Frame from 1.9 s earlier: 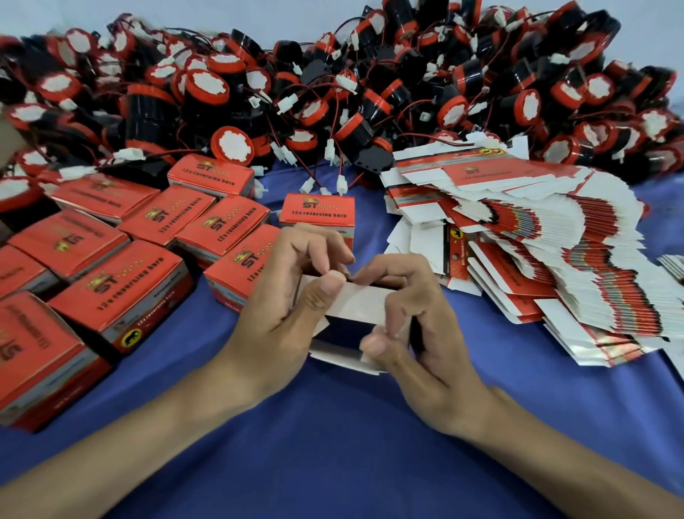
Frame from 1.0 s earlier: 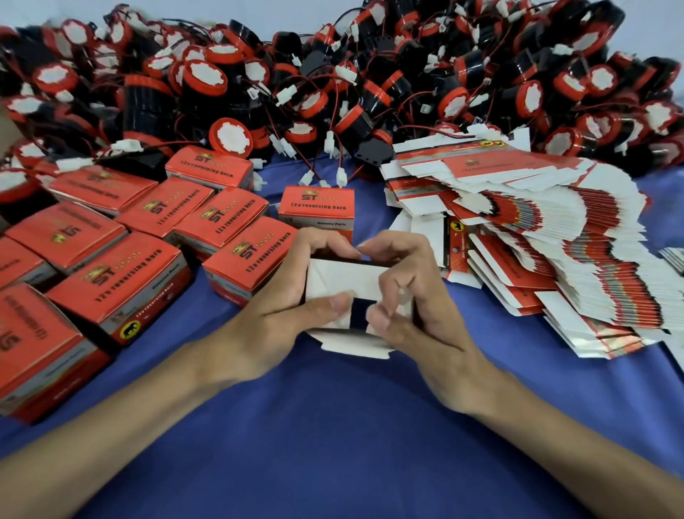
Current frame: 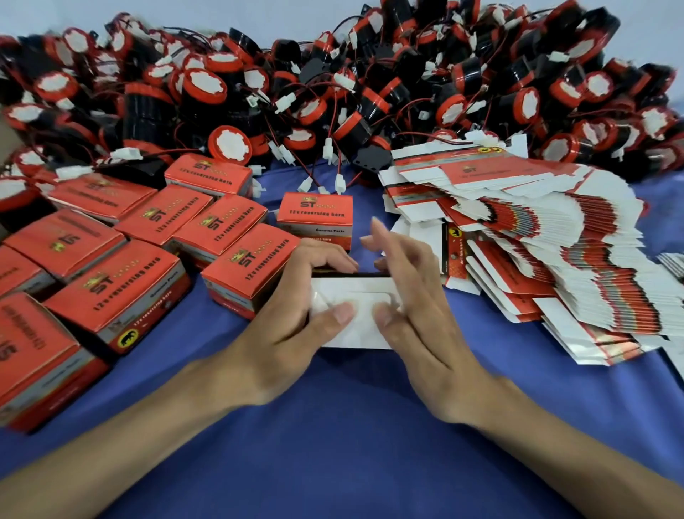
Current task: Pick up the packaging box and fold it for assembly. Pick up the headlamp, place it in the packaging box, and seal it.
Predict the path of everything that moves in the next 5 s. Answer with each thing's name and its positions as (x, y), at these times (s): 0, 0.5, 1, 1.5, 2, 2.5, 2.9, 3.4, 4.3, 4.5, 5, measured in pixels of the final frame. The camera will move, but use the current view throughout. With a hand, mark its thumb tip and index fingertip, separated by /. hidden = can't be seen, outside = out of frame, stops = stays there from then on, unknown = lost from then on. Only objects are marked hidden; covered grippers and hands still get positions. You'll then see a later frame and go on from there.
red and white packaging box: (356, 310) (361, 306) (359, 306) (364, 318) (364, 280) (349, 276) (345, 265) (376, 256) (385, 253) (391, 286) (354, 293)
black and red round headlamp with wire: hidden hidden hidden hidden hidden hidden hidden hidden hidden (386, 220) (395, 244)
left hand: (349, 297)/(353, 263) (353, 303)/(348, 260) (355, 320)/(343, 255) (381, 375)/(358, 249) (367, 318)/(351, 227) (386, 319)/(366, 222) (375, 294)/(298, 177) (364, 296)/(337, 203) (337, 289)/(351, 206) (398, 324)/(409, 250) (322, 287)/(348, 279)
right hand: (374, 296)/(368, 220) (357, 303)/(372, 225) (369, 317)/(370, 221) (353, 321)/(342, 268) (355, 307)/(379, 218) (333, 353)/(354, 233) (382, 318)/(351, 248) (338, 180)/(340, 156) (500, 133)/(491, 167) (421, 211)/(419, 217) (388, 271)/(369, 221)

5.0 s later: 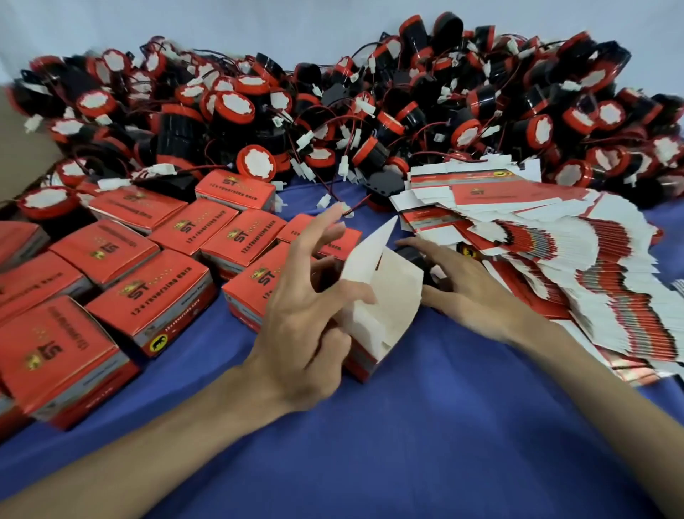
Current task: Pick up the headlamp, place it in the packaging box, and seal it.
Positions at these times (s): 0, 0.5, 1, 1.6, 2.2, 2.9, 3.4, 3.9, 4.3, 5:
red and white packaging box: (376, 308) (369, 292) (370, 288) (372, 286) (376, 299) (390, 308) (368, 310) (355, 300) (371, 296) (375, 297)
black and red round headlamp with wire: (414, 262) (483, 226) (354, 267) (368, 277) (371, 298) (358, 277) (359, 284) (364, 263) (379, 285) (373, 300)
left hand: (346, 302)/(370, 294) (382, 314)/(360, 260) (391, 318)/(359, 226) (405, 324)/(368, 242) (390, 321)/(371, 265) (386, 302)/(370, 263) (397, 328)/(366, 284) (408, 320)/(361, 248) (405, 328)/(369, 245) (375, 305)/(366, 261)
right hand: (407, 288)/(388, 239) (482, 241)/(462, 212) (335, 292)/(342, 225) (407, 275)/(352, 243) (388, 298)/(361, 274) (388, 240)/(393, 221) (352, 249)/(388, 241) (353, 300)/(352, 200) (384, 307)/(353, 255) (379, 298)/(356, 268)

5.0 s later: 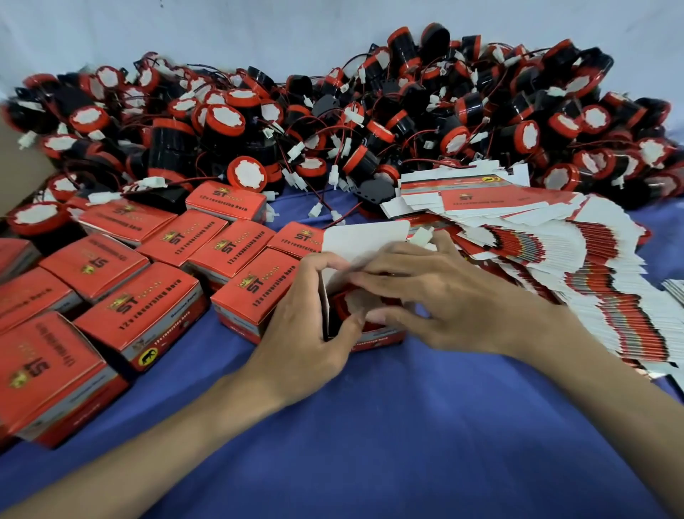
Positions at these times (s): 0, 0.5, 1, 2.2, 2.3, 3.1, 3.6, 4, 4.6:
red and white packaging box: (363, 305) (362, 307) (365, 309) (367, 308) (369, 309) (361, 310) (364, 312) (369, 315) (376, 316)
left hand: (364, 313)/(353, 270) (364, 316)/(353, 260) (347, 316)/(352, 256) (359, 306)/(366, 278) (356, 304)/(358, 272) (348, 283)/(379, 248) (362, 298)/(357, 240) (379, 316)/(374, 276) (370, 314)/(377, 282)
right hand: (367, 306)/(345, 277) (365, 273)/(349, 270) (392, 284)/(381, 280) (413, 298)/(406, 299) (403, 299)/(398, 300) (395, 311)/(393, 281) (413, 275)/(387, 240) (389, 312)/(381, 276) (390, 308)/(397, 290)

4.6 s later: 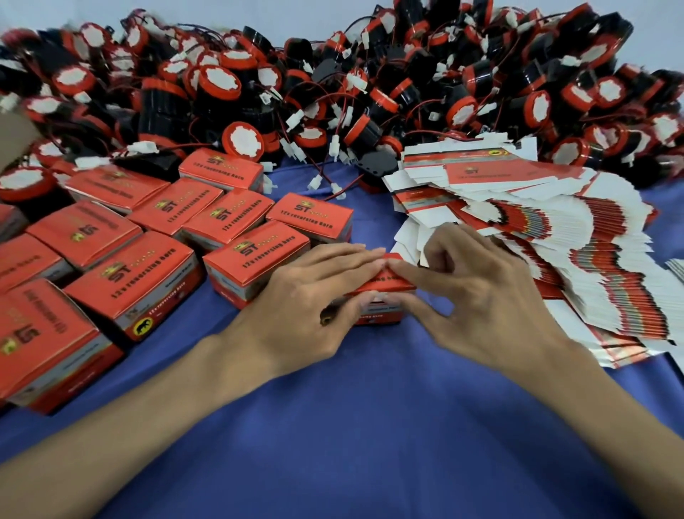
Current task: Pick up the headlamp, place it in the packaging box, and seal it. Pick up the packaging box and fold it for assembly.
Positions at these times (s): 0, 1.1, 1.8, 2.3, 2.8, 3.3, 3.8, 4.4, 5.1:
red and white packaging box: (376, 289) (378, 295) (377, 298) (371, 295) (371, 289) (185, 170) (133, 178) stops
red and white packaging box: hidden hidden hidden hidden hidden hidden hidden (425, 240) (437, 228)
bunch of flat red and white cartons: (483, 169) (483, 169) (483, 169) (483, 169) (483, 169) (483, 169) (473, 180) (387, 200) (408, 187)
left hand: (370, 287)/(378, 255) (369, 292)/(385, 258) (359, 288)/(385, 255) (356, 294)/(371, 272) (369, 304)/(371, 258) (290, 241)/(312, 218) (362, 313)/(373, 311) (366, 294)/(372, 247) (408, 207)/(386, 167)
right hand: (391, 281)/(399, 264) (399, 276)/(394, 242) (397, 279)/(395, 233) (395, 288)/(391, 252) (399, 281)/(388, 261) (426, 248)/(457, 211) (431, 240)/(438, 215) (450, 249)/(439, 236) (420, 260)/(435, 236)

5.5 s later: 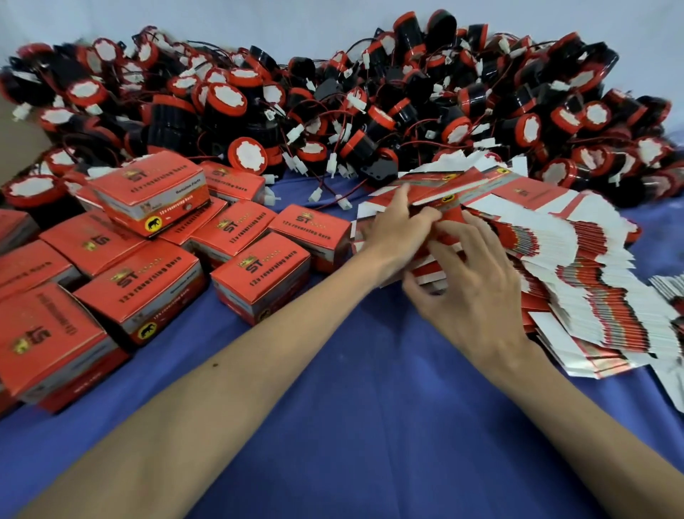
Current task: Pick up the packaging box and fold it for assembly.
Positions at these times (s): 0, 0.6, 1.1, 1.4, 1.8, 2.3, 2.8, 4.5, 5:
red and white packaging box: (430, 251) (409, 230) (392, 236) (399, 236) (389, 228) (390, 199) (384, 213) hidden hidden
bunch of flat red and white cartons: (427, 193) (374, 199) stops
left hand: (438, 206)/(420, 182) (388, 291)/(386, 235) (337, 257)/(330, 211) (341, 255)/(340, 218) (367, 263)/(339, 204) (334, 228)/(277, 166) (330, 228)/(331, 220) unknown
right hand: (415, 262)/(431, 243) (444, 242)/(475, 222) (426, 249)/(443, 236) (441, 241)/(452, 243) (444, 239)/(449, 217) (479, 233)/(433, 262) (431, 245)/(451, 212) unknown

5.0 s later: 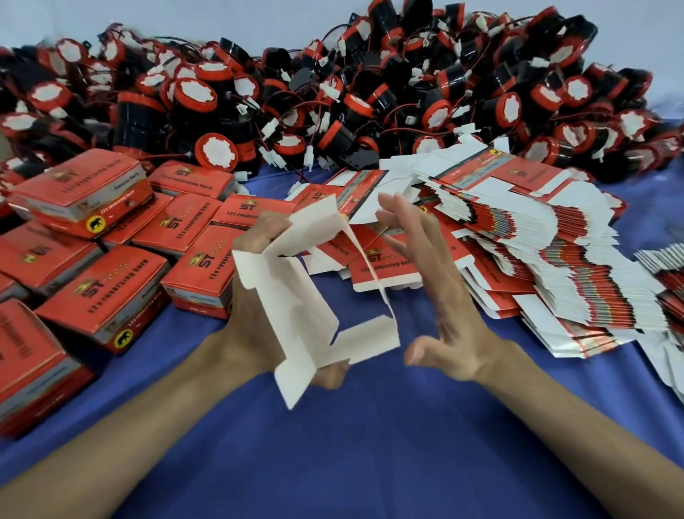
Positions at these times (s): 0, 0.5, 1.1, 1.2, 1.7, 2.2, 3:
red and white packaging box: hidden (349, 285) (358, 264) (362, 267) (367, 277) (359, 289) (351, 292)

